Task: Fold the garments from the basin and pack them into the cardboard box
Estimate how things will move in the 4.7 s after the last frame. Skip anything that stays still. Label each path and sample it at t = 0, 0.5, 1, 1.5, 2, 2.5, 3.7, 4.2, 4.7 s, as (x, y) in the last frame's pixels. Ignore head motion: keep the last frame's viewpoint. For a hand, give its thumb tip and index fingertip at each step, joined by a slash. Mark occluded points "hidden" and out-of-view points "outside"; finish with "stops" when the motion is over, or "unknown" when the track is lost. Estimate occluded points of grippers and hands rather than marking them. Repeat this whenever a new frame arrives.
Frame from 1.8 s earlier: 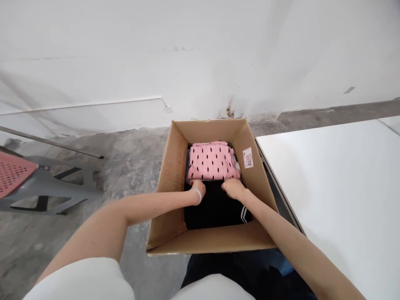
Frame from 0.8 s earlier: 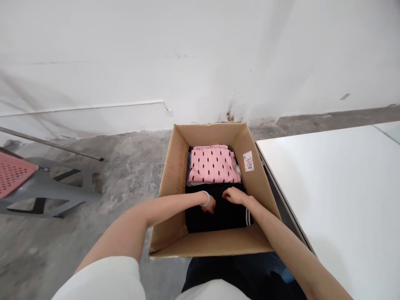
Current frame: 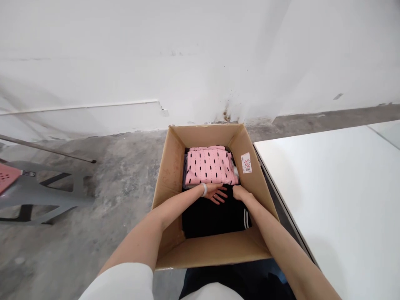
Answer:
left hand: (223, 183)/(226, 190) (222, 182)/(226, 191) (243, 182)/(243, 186) outside outside outside unknown
right hand: (229, 196)/(231, 194) (225, 204)/(227, 200) (238, 202)/(234, 199) outside outside outside unknown

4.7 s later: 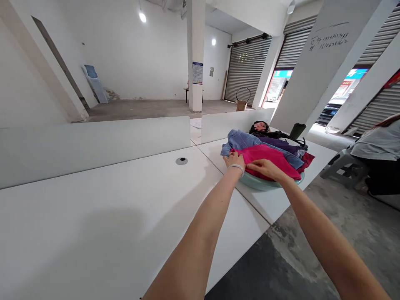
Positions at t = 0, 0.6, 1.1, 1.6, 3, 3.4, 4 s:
magenta button-up shirt: (267, 161) (262, 161) (262, 143) (195, 208) (171, 227) (174, 237) (147, 253)
left hand: (244, 163)/(242, 156) (241, 148)/(245, 145) unknown
right hand: (248, 167)/(248, 168) (269, 142)/(269, 133) (281, 94)/(296, 72) (242, 141)/(235, 155) (214, 168)/(211, 159) (216, 193)/(214, 187) (130, 234)/(150, 237)

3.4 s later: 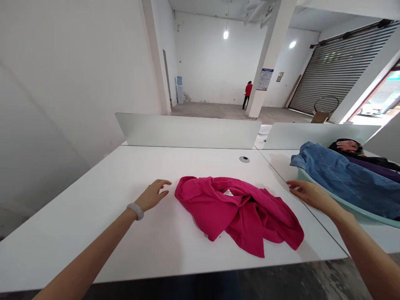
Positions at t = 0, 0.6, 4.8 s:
magenta button-up shirt: (241, 210) (230, 207) hidden
left hand: (172, 189)/(172, 186) (186, 165)/(188, 167) unknown
right hand: (288, 190)/(284, 186) (234, 187)/(242, 196) unknown

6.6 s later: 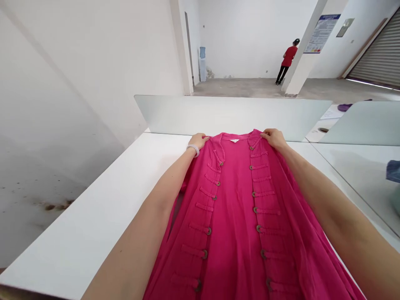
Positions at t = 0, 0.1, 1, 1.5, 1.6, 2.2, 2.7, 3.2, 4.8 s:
magenta button-up shirt: (236, 221) (235, 216) (231, 204) (233, 212) (233, 212) (233, 212) (234, 217) (237, 220) (244, 212)
left hand: (209, 137)/(207, 141) (208, 135)/(207, 139) (209, 137)/(206, 138) (210, 153)/(210, 149) (209, 171)/(208, 168) outside/(179, 287) (159, 264)/(162, 257) (153, 266)/(142, 251) unknown
right hand: (261, 134)/(261, 136) (258, 133)/(258, 134) (248, 138)/(252, 140) (246, 170)/(243, 162) (247, 200)/(244, 195) (244, 284)/(232, 274) (317, 257)/(319, 252) (338, 257)/(340, 234) (232, 148)/(233, 150)

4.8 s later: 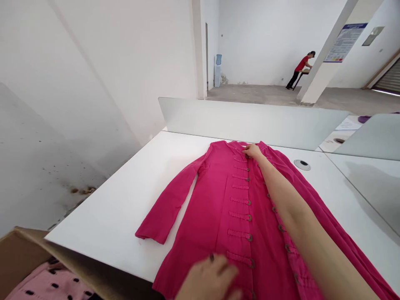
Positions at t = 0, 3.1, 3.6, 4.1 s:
magenta button-up shirt: (250, 217) (241, 217) (241, 217) (246, 217)

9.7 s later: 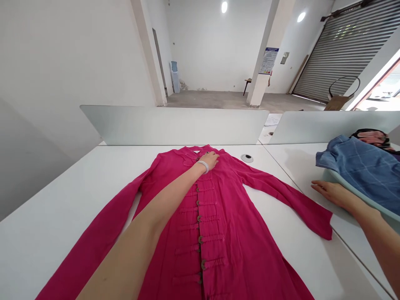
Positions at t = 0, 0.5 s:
magenta button-up shirt: (201, 221) (200, 210)
left hand: (217, 160)/(219, 157) (221, 150)/(220, 151)

